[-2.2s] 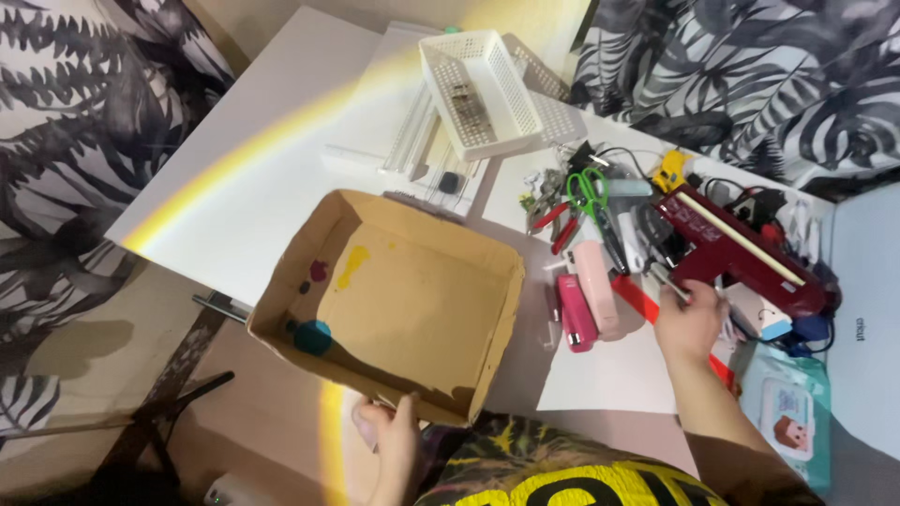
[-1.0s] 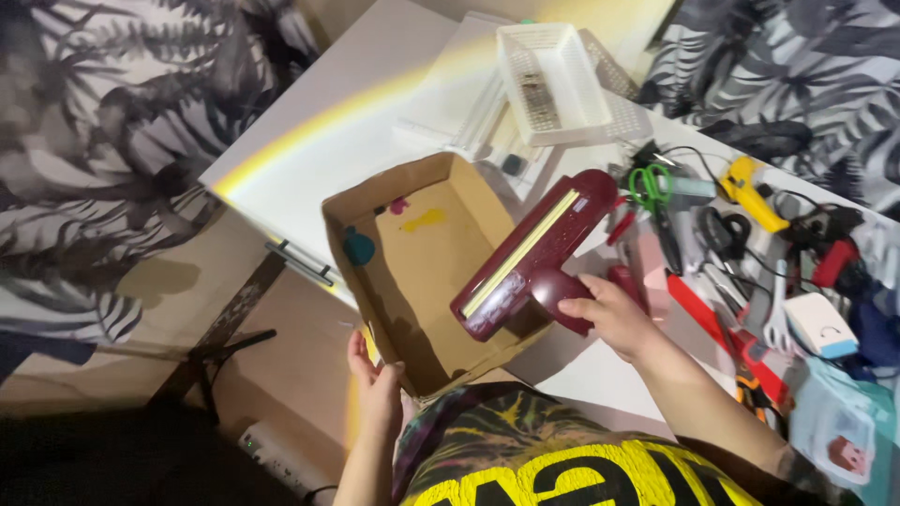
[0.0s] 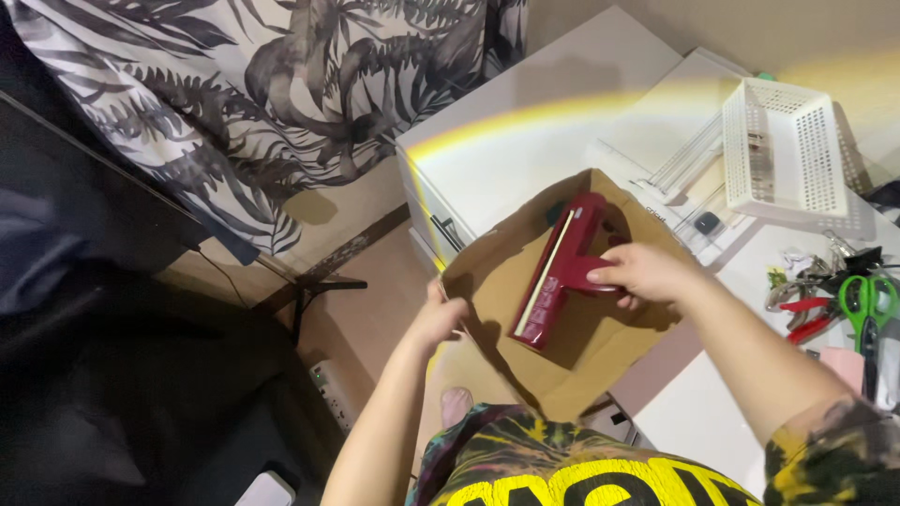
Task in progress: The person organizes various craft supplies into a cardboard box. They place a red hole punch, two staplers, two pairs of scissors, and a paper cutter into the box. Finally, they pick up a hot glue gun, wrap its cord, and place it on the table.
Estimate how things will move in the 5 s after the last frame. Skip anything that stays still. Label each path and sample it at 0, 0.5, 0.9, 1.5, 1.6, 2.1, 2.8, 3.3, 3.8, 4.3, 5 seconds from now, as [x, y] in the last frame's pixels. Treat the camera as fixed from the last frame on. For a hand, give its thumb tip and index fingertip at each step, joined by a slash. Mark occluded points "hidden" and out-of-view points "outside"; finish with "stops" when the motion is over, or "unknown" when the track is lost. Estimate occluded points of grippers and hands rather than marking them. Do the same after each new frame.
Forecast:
shallow cardboard box: [570, 295] [575, 283] [574, 293] [571, 291] [571, 285] [581, 273] [594, 272] stops
maroon hole punch: [562, 270] [557, 234] [542, 225] stops
hot pink stapler: [790, 404] [790, 404] [790, 404] [790, 404] [790, 404] [783, 399] [782, 398] [722, 382] [581, 404] [532, 386] [478, 384]
pale pink stapler: [841, 368] [841, 368] [841, 368] [841, 368] [841, 368] [841, 375] [837, 383] [737, 337] [609, 365] [587, 359] [541, 344]
left hand: [469, 311]/[450, 282] [467, 273]/[453, 244] [472, 279]/[451, 255] [476, 318]/[457, 302] [475, 316]/[458, 301] [495, 327]/[475, 319] [522, 364]/[490, 344] [641, 436]/[594, 371] [599, 412]/[551, 373] [545, 397]/[508, 349] [455, 376]/[451, 351]
right hand: [588, 276]/[595, 275] [586, 221]/[574, 195] [549, 179]/[533, 162] [603, 305]/[598, 291] [623, 317]/[618, 306] [804, 396]/[813, 392] [785, 423]/[806, 393] [743, 410]/[738, 372] [646, 423]/[606, 408] [613, 356]/[598, 337] [555, 319]/[557, 303]

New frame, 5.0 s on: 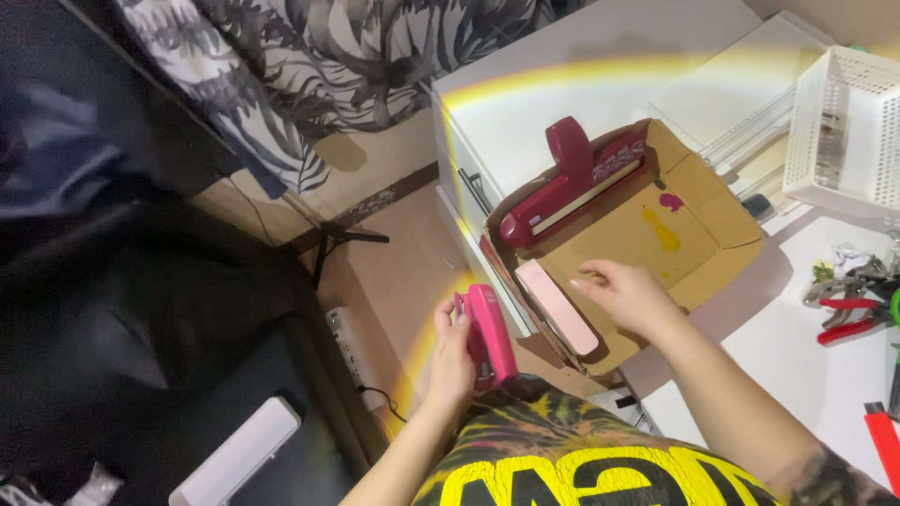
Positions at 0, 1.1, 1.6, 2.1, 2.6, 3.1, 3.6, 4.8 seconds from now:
hot pink stapler: [488, 335] [590, 287] [574, 296] [557, 288] stops
pale pink stapler: [557, 306] [541, 298] [539, 297] [521, 289] stops
small grey stapler: hidden hidden hidden outside outside outside [867, 406] [546, 290]
left hand: [465, 322]/[465, 299] [563, 343]/[573, 321] [556, 349]/[572, 320] [611, 382]/[642, 349] [589, 358]/[635, 331] [593, 382]/[620, 341] [577, 379]/[594, 331] [556, 358]/[563, 338]
right hand: [576, 283]/[580, 268] [592, 311]/[598, 272] [580, 322]/[579, 281] [809, 416]/[818, 403] outside outside [869, 408]/[842, 369] [552, 313]/[548, 304]

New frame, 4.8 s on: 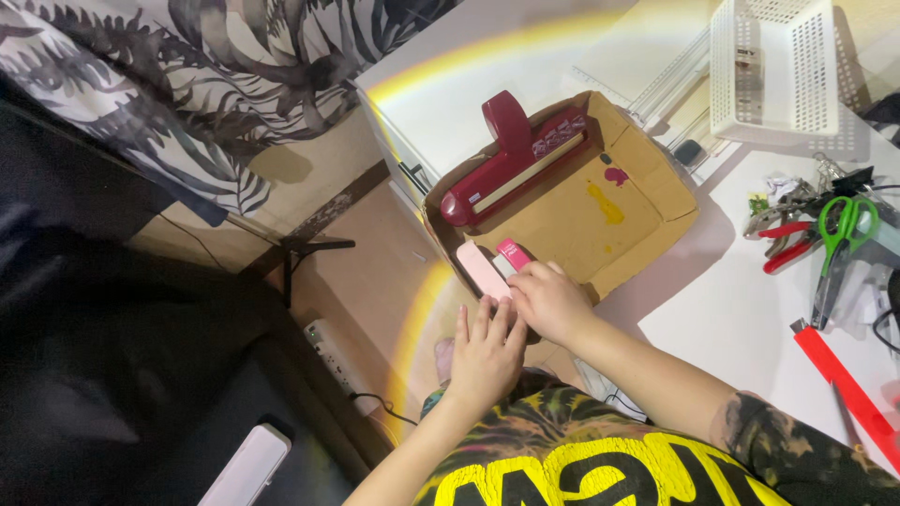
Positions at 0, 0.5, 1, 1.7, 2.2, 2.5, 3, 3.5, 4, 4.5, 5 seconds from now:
small grey stapler: [503, 270] [515, 284] [502, 274] stops
green-handled scissors: [838, 245] [838, 245] [838, 245] [839, 240] [836, 239] [819, 220] [598, 253] [566, 261] stops
clear plastic case: hidden hidden hidden hidden hidden hidden hidden hidden [816, 308] [718, 315] [718, 315]
left hand: [521, 337]/[524, 315] [517, 339]/[528, 310] [551, 345]/[550, 293] [546, 319]/[543, 282] [557, 339]/[567, 310] [539, 331]/[560, 305] [519, 326]/[544, 301] [527, 332]/[540, 295] [592, 345]/[611, 310] [582, 357]/[599, 322] [592, 357]/[599, 327]
right hand: [512, 292]/[508, 284] [536, 300]/[521, 281] [605, 290]/[601, 271] [804, 293]/[823, 271] [812, 277]/[831, 283] [807, 256]/[808, 265] [645, 257]/[629, 235] [598, 256]/[582, 229] [790, 328]/[800, 318] [707, 378]/[709, 354] [896, 386]/outside

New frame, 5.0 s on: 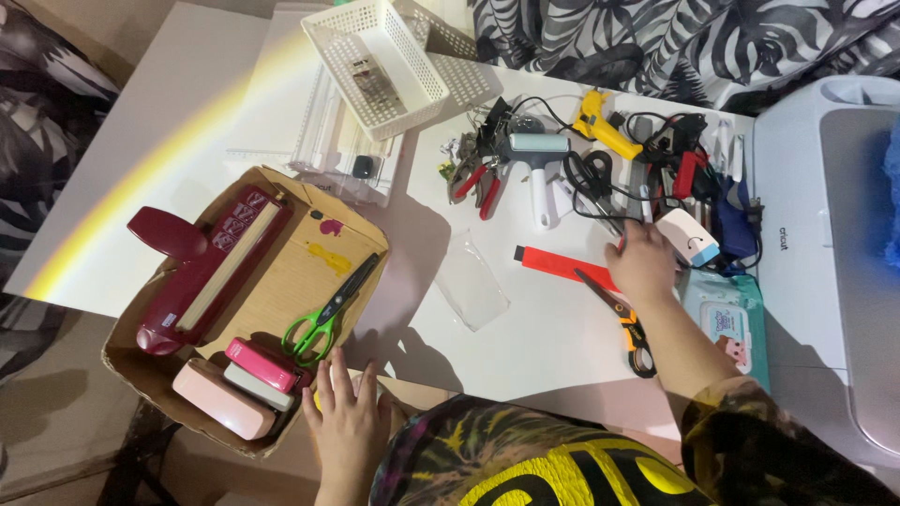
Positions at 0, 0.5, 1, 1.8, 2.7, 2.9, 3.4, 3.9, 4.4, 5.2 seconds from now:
black-handled scissors: [592, 186] [592, 186] [592, 186] [566, 204] [571, 204] [517, 223] [305, 289] [280, 291] [261, 293] [295, 307]
left hand: [383, 396]/[369, 367] [379, 393]/[383, 367] [375, 405]/[361, 366] [353, 407]/[332, 372] [381, 393]/[374, 361] [376, 399]/[371, 366] [339, 447]/[319, 421] [284, 496]/[264, 473] [286, 472]/[270, 448] [281, 470]/[270, 446]
right hand: [613, 246]/[626, 228] [589, 274]/[596, 262] [570, 240]/[568, 232] [557, 223]/[571, 197] [572, 224]/[590, 181] [524, 244]/[514, 209] [352, 283]/[301, 268] [310, 268]/[272, 273] [292, 281]/[264, 267] [276, 301]/[299, 290]

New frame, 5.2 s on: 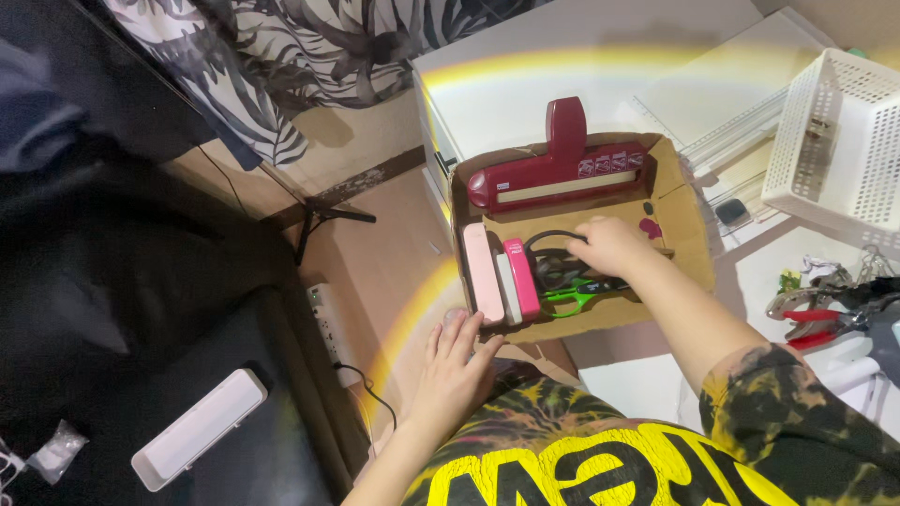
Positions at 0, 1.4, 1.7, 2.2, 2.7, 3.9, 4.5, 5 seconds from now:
shallow cardboard box: [579, 232] [579, 232] [571, 228] [537, 184] [553, 194] [541, 194] stops
black-handled scissors: [577, 259] [553, 209] stops
orange and black scissors: outside outside outside outside outside outside [640, 299] [570, 224]
left hand: [484, 362]/[497, 341] [517, 343]/[549, 316] [512, 339]/[542, 307] [515, 303]/[532, 273] [572, 337]/[584, 302] [596, 411]/[605, 364] [501, 341]/[504, 306] [471, 301]/[478, 296]
right hand: [569, 241]/[582, 247] [681, 374]/[706, 347] [635, 310]/[698, 281] [628, 267]/[649, 237] [805, 409]/[822, 402] [765, 505]/outside [670, 272]/[677, 257] [594, 212]/[598, 206]

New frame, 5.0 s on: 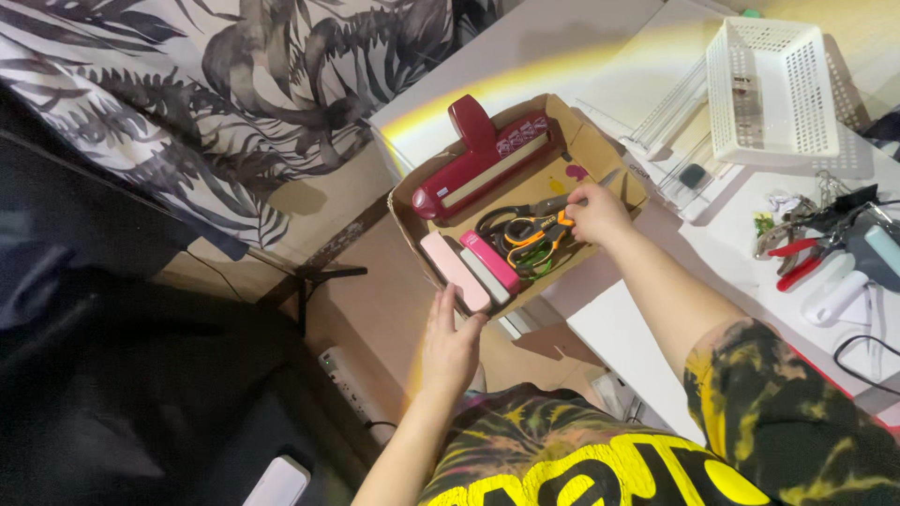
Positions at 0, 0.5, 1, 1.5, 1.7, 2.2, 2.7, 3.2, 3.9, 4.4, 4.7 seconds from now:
orange and black scissors: [548, 228] [538, 242] [555, 248] stops
ruler in red sleeve: [845, 398] [845, 398] [845, 398] [852, 409] [805, 405] [763, 406] [747, 414] [696, 386] [687, 381] [698, 384] [729, 399]
left hand: [481, 322]/[486, 317] [489, 331]/[490, 318] [508, 348]/[505, 308] [633, 415]/[650, 389] [668, 436]/[691, 413] [715, 403]/[735, 384] [692, 386]/[706, 377] [650, 427]/[676, 378] [639, 410]/[664, 374] [669, 434]/[684, 381] [767, 458]/[778, 391]
right hand: [567, 211]/[569, 204] [567, 227]/[568, 228] [671, 349]/[677, 333] [778, 407]/[795, 385] [758, 417]/[754, 393] [763, 418]/[773, 396] [808, 424]/[821, 404] [851, 417]/[879, 400] [877, 419]/[898, 427] outside outside

